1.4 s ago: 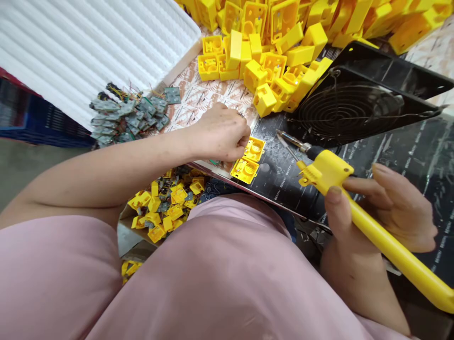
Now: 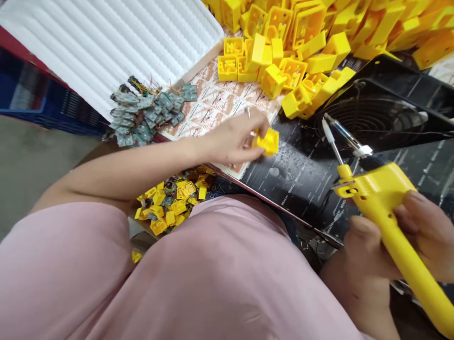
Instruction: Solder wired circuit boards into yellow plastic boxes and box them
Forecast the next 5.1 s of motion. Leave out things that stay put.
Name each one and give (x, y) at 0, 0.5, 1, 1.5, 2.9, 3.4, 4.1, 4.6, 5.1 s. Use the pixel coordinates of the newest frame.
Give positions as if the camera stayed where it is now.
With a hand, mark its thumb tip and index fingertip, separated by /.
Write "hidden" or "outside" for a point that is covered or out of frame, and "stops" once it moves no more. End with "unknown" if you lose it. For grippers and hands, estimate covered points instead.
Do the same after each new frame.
yellow soldering gun: (342, 175) (317, 142) (267, 138) (294, 147) (358, 187) (307, 205) (313, 204) (316, 195) hidden
yellow plastic box: (267, 143) (259, 153) (254, 161) (262, 161) (258, 166) stops
green wired circuit board: hidden hidden hidden (193, 52) hidden hidden hidden (229, 164) (235, 171)
left hand: (258, 146)/(263, 138) (200, 161)/(204, 163) (195, 98)/(194, 92) (205, 53)/(208, 58) (245, 160)/(243, 161) (246, 161)/(243, 165) (247, 161)/(242, 165) (236, 135)/(240, 129) (249, 155)/(249, 157)

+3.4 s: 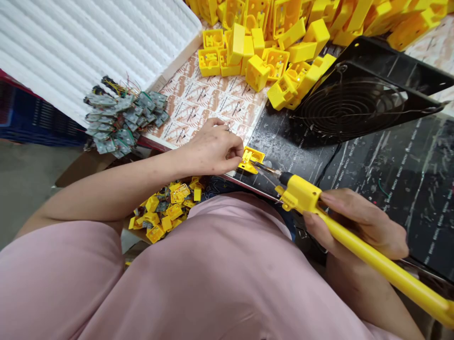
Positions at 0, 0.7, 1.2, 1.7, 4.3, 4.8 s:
yellow soldering gun: (302, 195) (307, 192) (309, 183) hidden (285, 93) (290, 101)
yellow plastic box: hidden hidden hidden hidden (247, 129) (258, 138)
green wired circuit board: hidden hidden (220, 162) (228, 168) (225, 164) (225, 164)
left hand: (237, 157)/(235, 161) (239, 157)/(234, 161) (225, 131)/(228, 124) (240, 151)/(241, 152) unknown
right hand: (300, 206)/(323, 196) (307, 213)/(310, 210) (304, 200)/(337, 179) unknown

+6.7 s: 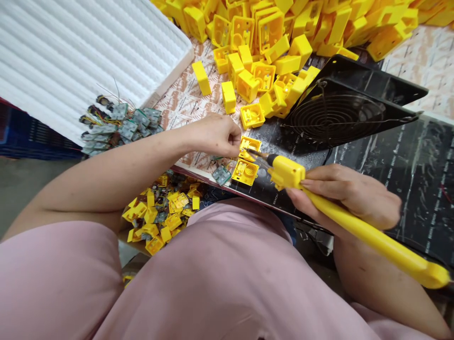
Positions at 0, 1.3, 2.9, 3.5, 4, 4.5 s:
yellow soldering gun: (287, 174) (303, 170) (338, 172) (338, 164) (320, 159) (287, 139)
yellow plastic box: (252, 115) (252, 115) (252, 115) (253, 116) (247, 160) (258, 161)
yellow plastic box: (228, 96) (228, 96) (228, 96) (232, 104) (237, 135) (224, 148)
left hand: (232, 151)/(229, 152) (238, 138)/(237, 139) (249, 135)/(248, 131) (252, 125)/(260, 100) (237, 164)/(251, 132) (225, 153)/(238, 135)
right hand: (285, 187)/(295, 194) (298, 182)/(321, 167) (322, 186)/(362, 166) (309, 184)/(374, 171) (289, 187)/(282, 178) (254, 171)/(255, 159)

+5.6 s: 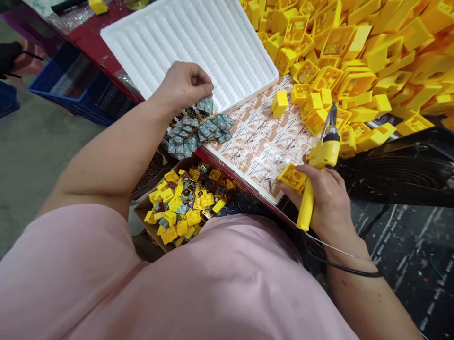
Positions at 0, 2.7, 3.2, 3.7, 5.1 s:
yellow soldering gun: (324, 155) (359, 210) (354, 215) (350, 220) (374, 192)
yellow plastic box: (297, 179) (316, 191) stops
green wired circuit board: (204, 105) (268, 170) (267, 168) hidden hidden
left hand: (220, 80)/(211, 85) (280, 163)/(285, 158) (282, 157)/(277, 158) (279, 172)/(272, 174) (285, 188)/(304, 165)
right hand: (282, 184)/(292, 169) (350, 223)/(403, 209) unknown

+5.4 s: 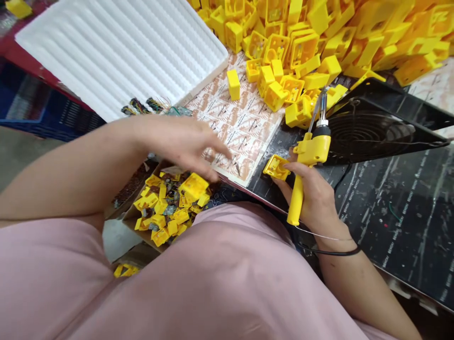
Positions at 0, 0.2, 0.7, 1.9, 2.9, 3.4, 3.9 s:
yellow soldering gun: (313, 150) (310, 149) (310, 153) (317, 154) (317, 146) (278, 149) (311, 169)
yellow plastic box: (277, 167) (274, 167) (275, 170) (277, 169) (275, 167) (268, 172) (279, 174)
yellow plastic box: (233, 84) (236, 82) (247, 151) (251, 167) stops
brown-backed wired circuit board: hidden hidden hidden hidden (245, 60) (237, 123) (237, 123)
green wired circuit board: hidden hidden hidden hidden (222, 90) (219, 158) (217, 160)
right hand: (276, 178)/(280, 165) (272, 179)/(277, 164) (273, 181)/(279, 166) (274, 179)/(284, 162) (266, 180)/(281, 158) (253, 183)/(255, 167) (280, 189)/(284, 186)

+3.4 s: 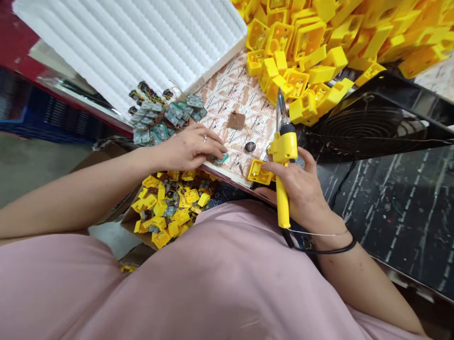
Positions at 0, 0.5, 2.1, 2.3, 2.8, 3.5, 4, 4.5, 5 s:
yellow soldering gun: (284, 148) (320, 169) (350, 187) (352, 190) (353, 192) (309, 207) (285, 205) (307, 204) (307, 199)
yellow plastic box: (273, 173) (284, 174) stops
green wired circuit board: (221, 159) (218, 160) hidden hidden (224, 171) hidden hidden hidden hidden
left hand: (208, 155)/(219, 165) (225, 147)/(224, 147) (221, 157)/(219, 156) (220, 155)/(214, 157) (231, 157)/(234, 157) (237, 165)/(237, 166) (238, 165)/(235, 166) (239, 165)/(234, 167) (242, 162)/(235, 165)
right hand: (257, 184)/(260, 167) (286, 190)/(291, 188) (352, 213)/(380, 179) (354, 207)/(382, 180) (395, 197)/(378, 178) (301, 222)/(330, 211) (284, 219)/(296, 227) (307, 219)/(314, 220) (305, 211)/(343, 191)

